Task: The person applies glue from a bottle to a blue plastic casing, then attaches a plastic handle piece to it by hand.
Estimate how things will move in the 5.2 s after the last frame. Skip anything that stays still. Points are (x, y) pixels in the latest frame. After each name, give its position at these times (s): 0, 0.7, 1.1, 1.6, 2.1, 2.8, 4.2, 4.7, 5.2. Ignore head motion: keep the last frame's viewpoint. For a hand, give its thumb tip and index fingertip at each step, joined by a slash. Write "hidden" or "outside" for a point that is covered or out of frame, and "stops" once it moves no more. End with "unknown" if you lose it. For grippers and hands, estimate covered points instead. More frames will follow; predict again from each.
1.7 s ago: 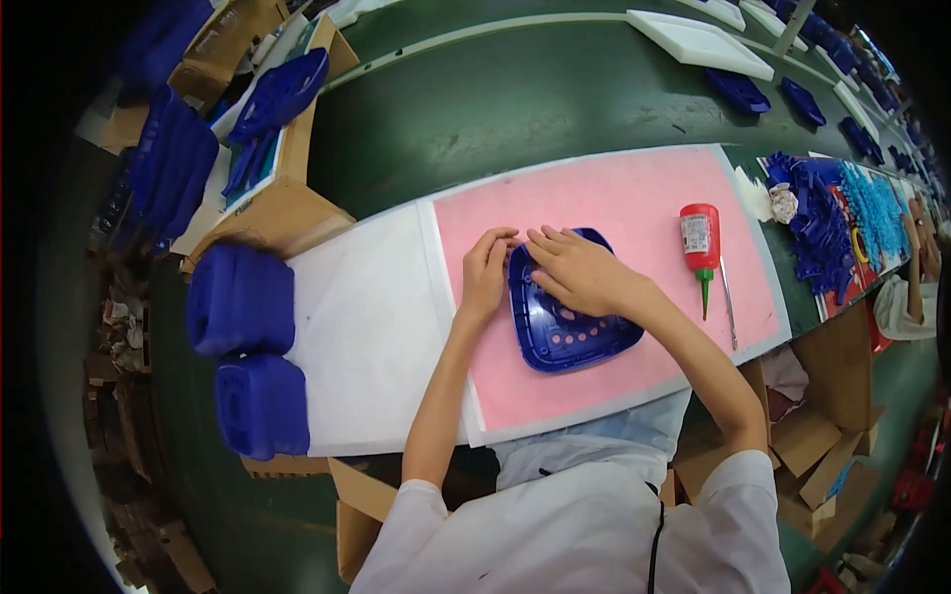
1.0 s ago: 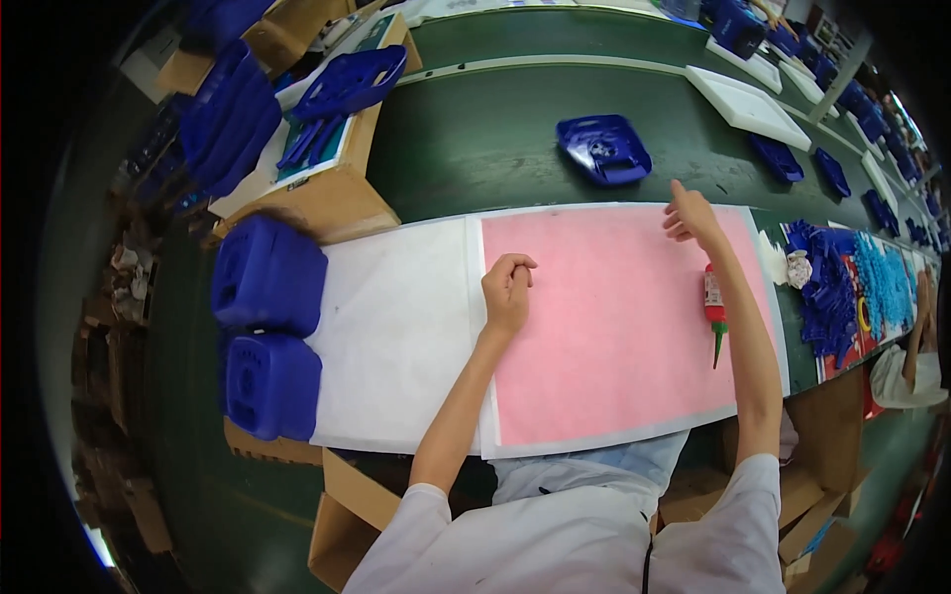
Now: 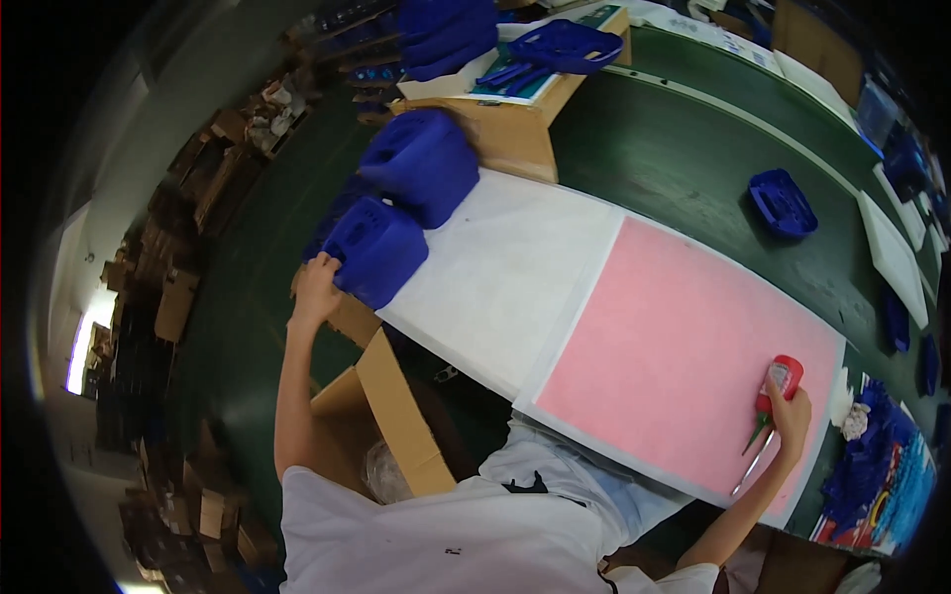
blue plastic casing: (360, 242) (354, 242) (621, 364) (660, 371) (675, 365) stops
red glue bottle with green nozzle: (777, 385) (790, 329) (788, 328) (786, 328) (769, 333) (766, 335) (761, 342) (768, 343) (813, 358)
left hand: (337, 293)/(337, 266) (282, 214)/(294, 188) (663, 294)/(663, 292) (658, 312)/(675, 289) (666, 303)/(685, 284) (667, 305)/(679, 290) stops
right hand: (772, 378)/(783, 393) (803, 337)/(783, 310) (804, 339)/(784, 307) (796, 338)/(782, 307) (755, 338)/(767, 310) (751, 337)/(766, 309) (738, 347)/(763, 312) (747, 350)/(770, 313) (814, 369)/(811, 331)

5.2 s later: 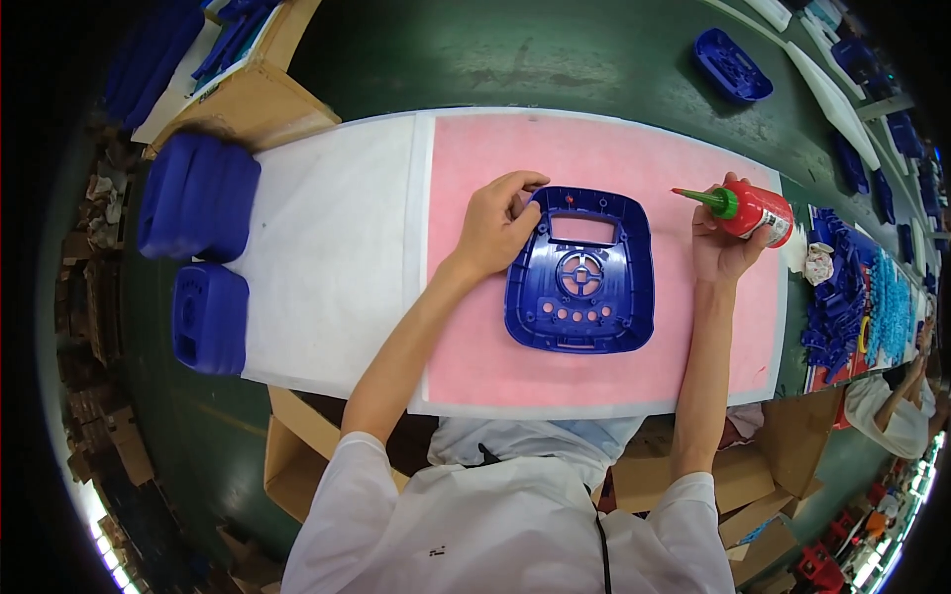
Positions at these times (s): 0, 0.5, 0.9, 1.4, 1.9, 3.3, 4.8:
blue plastic casing: (580, 273) (580, 272) (579, 272) (578, 272) (579, 271) (567, 268) (566, 288)
red glue bottle with green nozzle: (752, 212) (717, 209) (714, 211) (710, 213) (696, 221) (739, 244) (739, 244)
blue plastic handle piece: hidden hidden hidden hidden hidden (806, 332) (589, 206)
right hand: (762, 231)/(739, 180) (708, 219)/(711, 176) unknown

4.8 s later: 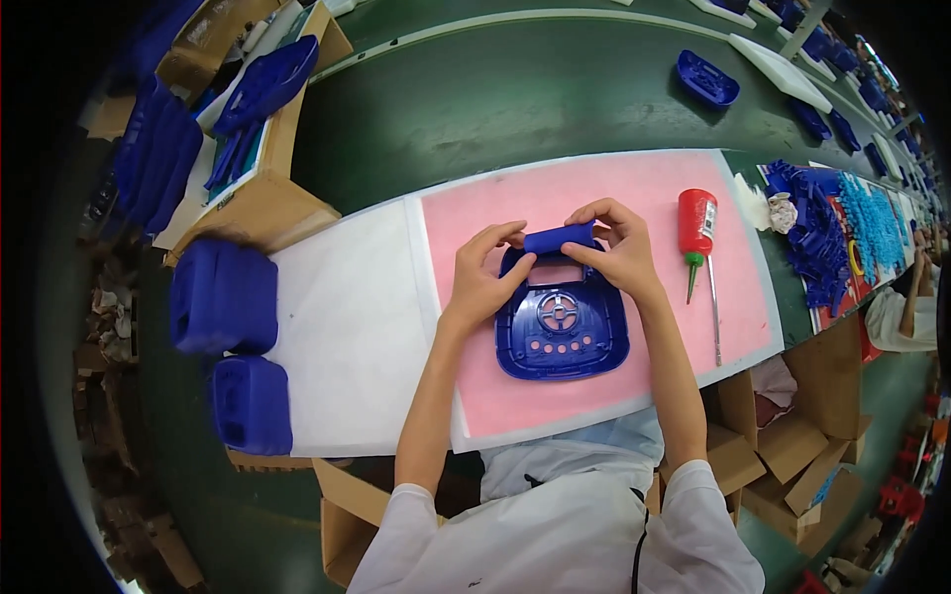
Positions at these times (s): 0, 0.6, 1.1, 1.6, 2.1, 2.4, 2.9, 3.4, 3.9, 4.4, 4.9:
blue plastic casing: (560, 310) (560, 308) (559, 309) (564, 308) (561, 307) (558, 307) (559, 307) (559, 307) (559, 307) (550, 314) (540, 272)
blue plastic handle piece: (559, 238) (549, 248) (546, 250) (546, 249) (546, 249) (547, 250) (546, 251) (546, 251) (547, 250) (549, 229) (550, 210)
left hand: (529, 260)/(524, 225) (525, 265)/(528, 236) (526, 266)/(527, 241) (524, 266)/(524, 241) (524, 266)/(524, 242) (530, 266)/(528, 243) (528, 267)/(528, 243) (529, 266)/(532, 238) (527, 265)/(531, 238) (490, 232)/(510, 223) (441, 226)/(450, 217)
right hand: (566, 246)/(576, 220) (564, 257)/(564, 237) (563, 260)/(563, 242) (564, 260)/(562, 242) (568, 260)/(565, 244) (570, 258)/(567, 243) (569, 259)/(565, 243) (568, 260)/(565, 247) (568, 259)/(565, 246) (533, 280)/(543, 216) (568, 225)/(575, 210)

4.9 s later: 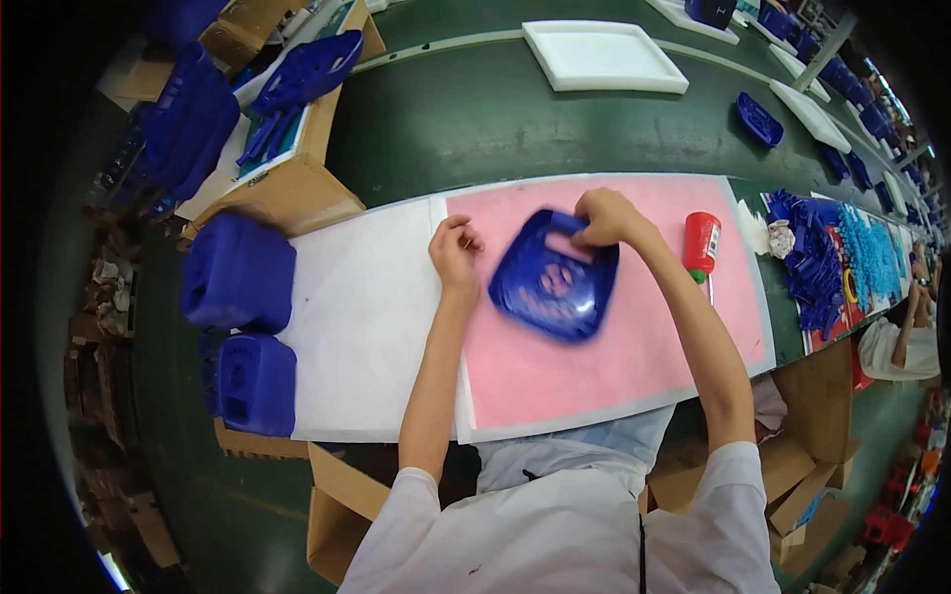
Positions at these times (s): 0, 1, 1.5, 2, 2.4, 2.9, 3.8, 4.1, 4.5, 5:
blue plastic casing: (554, 276) (611, 109) stops
blue plastic casing: (239, 382) (246, 376) (236, 379) (238, 393) (500, 370) (571, 288) (585, 291) stops
red glue bottle with green nozzle: (701, 245) (699, 238) (679, 213) (669, 220) (672, 220) (682, 219) (651, 232) stops
left hand: (462, 227)/(472, 219) (254, 435)/(237, 416) (253, 431)/(240, 413) (237, 463)/(233, 438) (468, 318)/(488, 263) (537, 218)/(537, 193) (536, 260)/(532, 237) stops
right hand: (581, 237)/(588, 223) (683, 239)/(711, 253) (663, 209)/(685, 232) (682, 218)/(644, 209) (688, 221)/(654, 207) (690, 220)/(661, 201) (632, 250)/(639, 212) stops

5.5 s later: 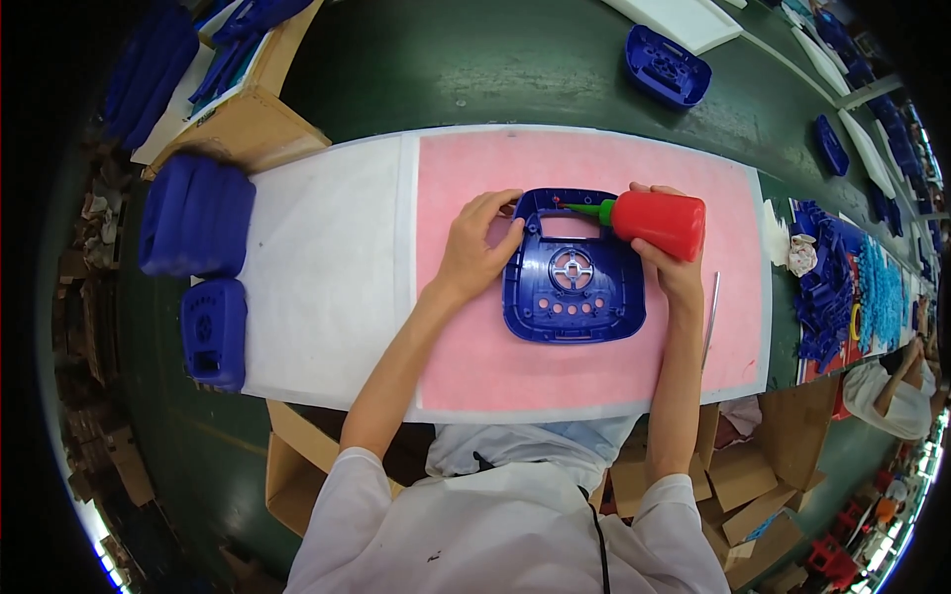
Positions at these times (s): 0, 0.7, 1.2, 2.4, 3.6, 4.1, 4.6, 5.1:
blue plastic casing: (572, 267) (571, 268) (571, 269) (571, 269) (572, 268) (572, 283) (563, 289) (565, 286)
red glue bottle with green nozzle: (655, 221) (704, 221) (690, 222) (689, 225) (748, 236) (704, 236) (711, 274) (711, 274)
right hand: (629, 244)/(656, 189) (685, 231)/(700, 188) (662, 235)/(685, 189) (661, 237)/(685, 190) (773, 239)/(732, 202) (707, 215)/(695, 225) (780, 256)/(784, 258) (810, 304)/(816, 280)

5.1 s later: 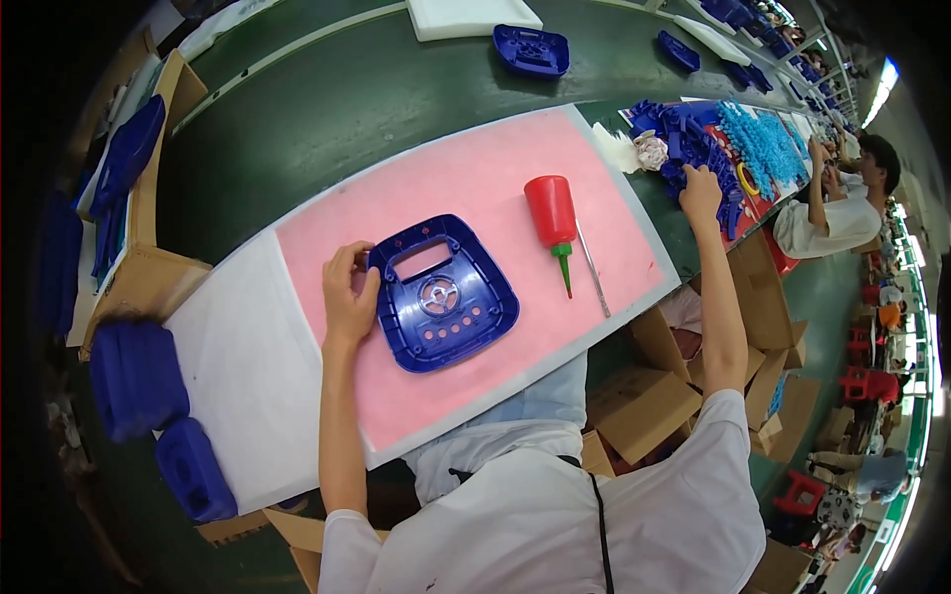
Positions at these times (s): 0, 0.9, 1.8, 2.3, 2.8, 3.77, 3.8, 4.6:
blue plastic handle piece: hidden hidden (420, 214) (389, 241) (391, 242) (402, 238) stops
right hand: (689, 189)/(683, 166) (697, 174)/(697, 162) (447, 212)/(444, 210) (419, 240)/(414, 220) (422, 238)/(408, 217) (428, 242)/(419, 219) stops

